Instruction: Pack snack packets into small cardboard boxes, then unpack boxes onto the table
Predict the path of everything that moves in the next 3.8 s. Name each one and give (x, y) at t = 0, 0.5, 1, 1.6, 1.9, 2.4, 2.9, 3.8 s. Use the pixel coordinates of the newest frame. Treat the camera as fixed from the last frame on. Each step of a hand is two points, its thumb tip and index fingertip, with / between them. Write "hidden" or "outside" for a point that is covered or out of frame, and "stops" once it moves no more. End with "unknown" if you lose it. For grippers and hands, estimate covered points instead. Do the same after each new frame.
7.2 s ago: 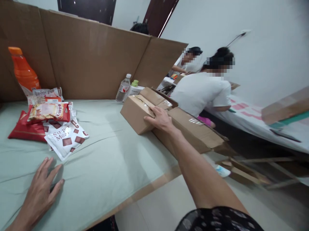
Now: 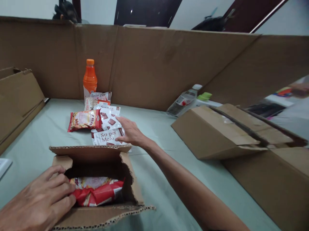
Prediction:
small cardboard box with clear tape: hidden (93, 195) outside outside outside (72, 199) (75, 203) (273, 197)
white Super Meal packet: (109, 137) (138, 157) (96, 168) (95, 172) (79, 173) (83, 182) hidden hidden
right hand: (115, 139)/(112, 119) (129, 146)/(133, 149) (112, 167)/(109, 175) (121, 175)/(122, 183) (95, 174)/(94, 177) (127, 181)/(119, 177) (113, 224)/(100, 169) (305, 223)/outside

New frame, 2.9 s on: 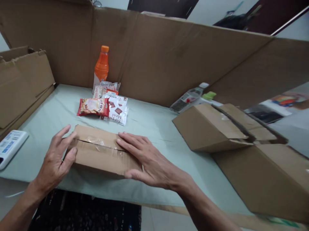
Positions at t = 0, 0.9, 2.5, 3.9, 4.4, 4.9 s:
small cardboard box with clear tape: (102, 153) (252, 177) (232, 166) stops
small cardboard box with ragged flaps: (19, 83) hidden hidden (112, 153) (113, 152) (121, 153)
red and yellow snack packet: (94, 107) (94, 107) (94, 107) (100, 108) (163, 160) (225, 128)
left hand: (75, 147)/(80, 132) (111, 157)/(113, 143) unknown
right hand: (123, 178)/(114, 140) (272, 195)/(299, 188) (117, 177)/(114, 160) (110, 107)/(109, 109) (161, 156)/(161, 154) (225, 131)/(220, 143)

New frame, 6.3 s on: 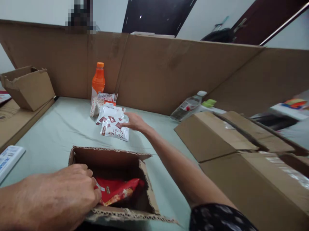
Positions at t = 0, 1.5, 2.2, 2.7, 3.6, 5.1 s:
small cardboard box with ragged flaps: hidden (114, 184) (116, 189) (113, 195) (115, 186) (113, 177)
white Super Meal packet: (116, 128) (106, 173) (106, 173) (106, 173) (106, 173) hidden
white Super Meal packet: (109, 115) (108, 118) (167, 77) (96, 167) (111, 168) hidden
white Super Meal packet: hidden hidden (108, 120) (108, 120) (125, 106) (110, 166)
right hand: (121, 124)/(121, 117) (122, 112)/(117, 109) (148, 104)/(154, 101) (111, 173)/(107, 172) (130, 115)/(127, 114) (158, 186)/(148, 160)

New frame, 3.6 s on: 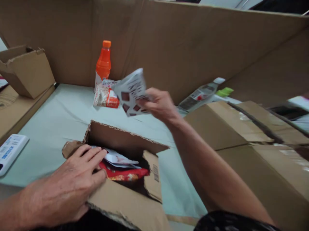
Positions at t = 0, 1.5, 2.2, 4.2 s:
small cardboard box with ragged flaps: (123, 176) (121, 165) (116, 160) (201, 121)
small cardboard box with torn flaps: (27, 72) (27, 72) (27, 72) (30, 80)
white Super Meal packet: (132, 94) (118, 157) hidden hidden
left hand: (89, 196)/(100, 182) (89, 155)/(94, 137) (88, 152)/(99, 147) (30, 84)/outside
right hand: (137, 103)/(135, 102) (173, 179)/(165, 152) (136, 208)/(119, 162) (103, 156)/(98, 142)

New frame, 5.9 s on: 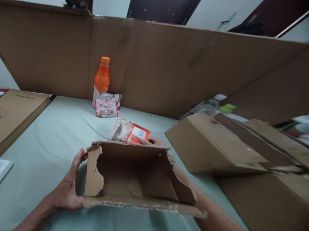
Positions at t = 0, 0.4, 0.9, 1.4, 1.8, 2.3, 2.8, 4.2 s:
small cardboard box with torn flaps: (138, 180) (120, 167) (150, 198) (138, 203) (133, 198) (134, 210) (143, 205) (140, 179)
orange and white Squirrels packet: (129, 133) (169, 169) (174, 173) (230, 170) (155, 145) (124, 160) hidden (133, 186)
small pink snack packet: (107, 108) (107, 108) (107, 108) (107, 108) (107, 108) (107, 108) (107, 108) (117, 118)
left hand: (95, 202)/(79, 151) (92, 187)/(79, 145) (121, 224)/(149, 208) (93, 206)/(95, 211) (78, 205)/(88, 207) (101, 200)/(101, 196) (110, 211)/(117, 193) (101, 196)/(113, 200)
right hand: (139, 137)/(142, 143) (179, 160)/(179, 158) (173, 165)/(175, 168) (276, 190)/(245, 179) (187, 163)/(171, 161) (146, 169)/(133, 173) (124, 184)/(128, 196) (118, 117)/(121, 114)

